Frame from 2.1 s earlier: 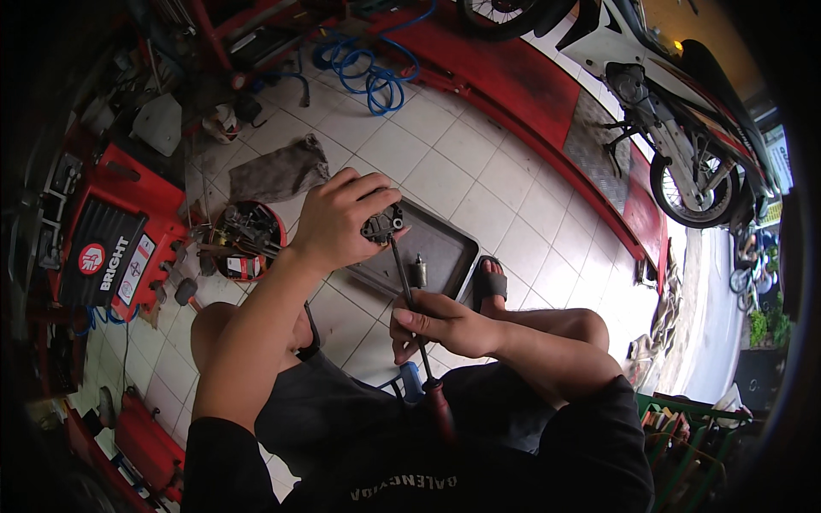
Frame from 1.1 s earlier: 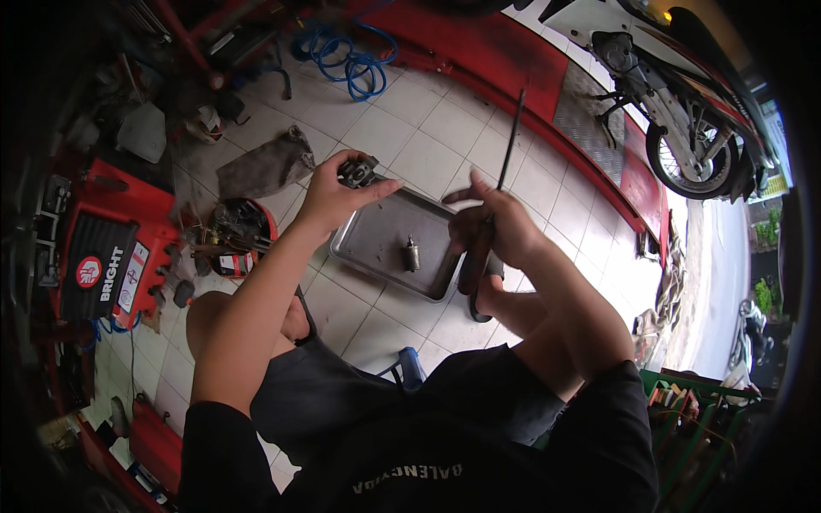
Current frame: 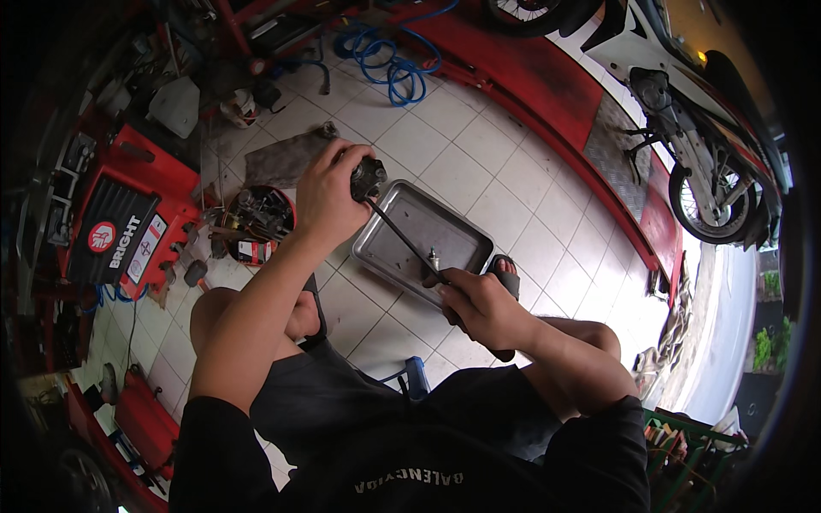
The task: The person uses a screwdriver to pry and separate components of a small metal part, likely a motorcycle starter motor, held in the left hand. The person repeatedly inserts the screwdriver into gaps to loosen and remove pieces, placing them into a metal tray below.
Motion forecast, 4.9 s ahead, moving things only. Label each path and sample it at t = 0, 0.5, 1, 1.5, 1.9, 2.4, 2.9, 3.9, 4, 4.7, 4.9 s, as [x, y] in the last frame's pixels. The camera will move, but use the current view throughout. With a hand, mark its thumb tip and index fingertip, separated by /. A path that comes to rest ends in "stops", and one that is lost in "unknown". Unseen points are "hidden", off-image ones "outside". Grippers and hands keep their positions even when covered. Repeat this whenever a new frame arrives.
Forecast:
long red-handled screwdriver: [436, 276] [435, 275] [435, 275] [436, 279] [439, 276] [441, 281] [431, 290] [430, 338] [423, 336] [416, 339] [439, 342]
round starter motor end cap: [366, 178] [362, 178] [362, 177] [361, 178] [362, 178] [367, 182] [378, 182] [405, 214] [410, 221] [410, 222] [406, 214]
left hand: [369, 191]/[372, 157] [364, 191]/[368, 158] [362, 192]/[367, 158] [363, 192]/[366, 156] [365, 192]/[367, 158] [360, 197]/[365, 161] [365, 196]/[376, 158] [385, 224]/[410, 191] [389, 230]/[415, 197] [392, 232]/[416, 198] [389, 227]/[407, 191]
right hand: [442, 292]/[443, 295] [441, 292]/[444, 298] [440, 292]/[442, 297] [439, 293]/[436, 302] [444, 290]/[440, 288] [442, 294]/[440, 298] [425, 289]/[416, 297] [406, 335]/[419, 333] [404, 335]/[405, 337] [412, 348]/[392, 343] [408, 342]/[409, 328]

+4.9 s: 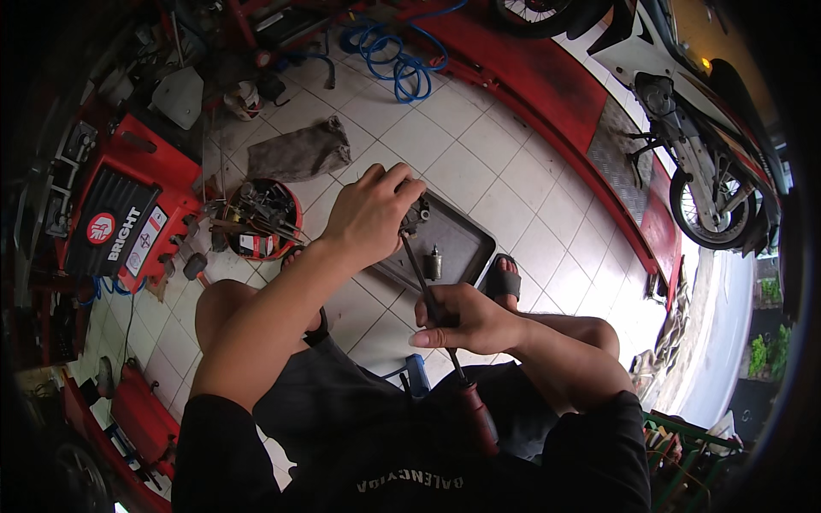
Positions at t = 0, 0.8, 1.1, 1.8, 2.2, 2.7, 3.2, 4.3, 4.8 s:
long red-handled screwdriver: [446, 340] [445, 312] [467, 301] [492, 236] [534, 217] [602, 202] [652, 254] [576, 229] [576, 222]
round starter motor end cap: [414, 212] [407, 193] [405, 176] [375, 149] [377, 138] [376, 181] [376, 262] [402, 229] [402, 229]
left hand: [397, 224]/[416, 188] [397, 207]/[409, 171] [397, 189]/[405, 155] [351, 107]/[391, 130] [332, 96]/[385, 118] [335, 133]/[376, 166] [381, 239]/[374, 257] [422, 266]/[406, 260] [445, 259]/[429, 258]
right hand: [417, 340]/[416, 325] [431, 317]/[416, 301] [449, 287]/[438, 274] [480, 222]/[467, 234] [516, 218]/[502, 207] [600, 211]/[590, 180] [667, 258]/[653, 223] [572, 247]/[577, 227] [569, 231]/[573, 243]

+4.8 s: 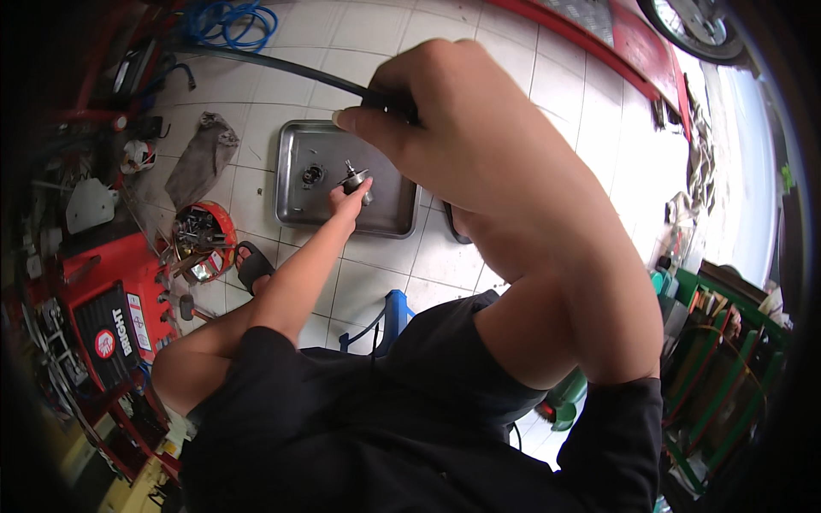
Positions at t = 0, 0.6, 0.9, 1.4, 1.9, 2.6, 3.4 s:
long red-handled screwdriver: [378, 99] [224, 250] [233, 267] [217, 267] outside [387, 167] [399, 194]
cylindrical metal motor housing: [358, 187] [243, 279] [233, 286] [221, 284] [184, 278] [291, 249] [344, 183]
dark motor armature: hidden hidden hidden hidden outside [371, 174] [370, 181]
left hand: [368, 180]/[355, 185] [277, 285]/[260, 263] [266, 290]/[240, 266] [252, 283]/[222, 258] [206, 280]/[195, 268] [307, 237]/[306, 237] [358, 180]/[331, 176]
right hand: [360, 129]/[403, 133] [210, 288]/[274, 257] [223, 290]/[264, 276] [225, 293]/[244, 282] outside/[388, 17] [378, 164]/[387, 175] [391, 203]/[406, 194]

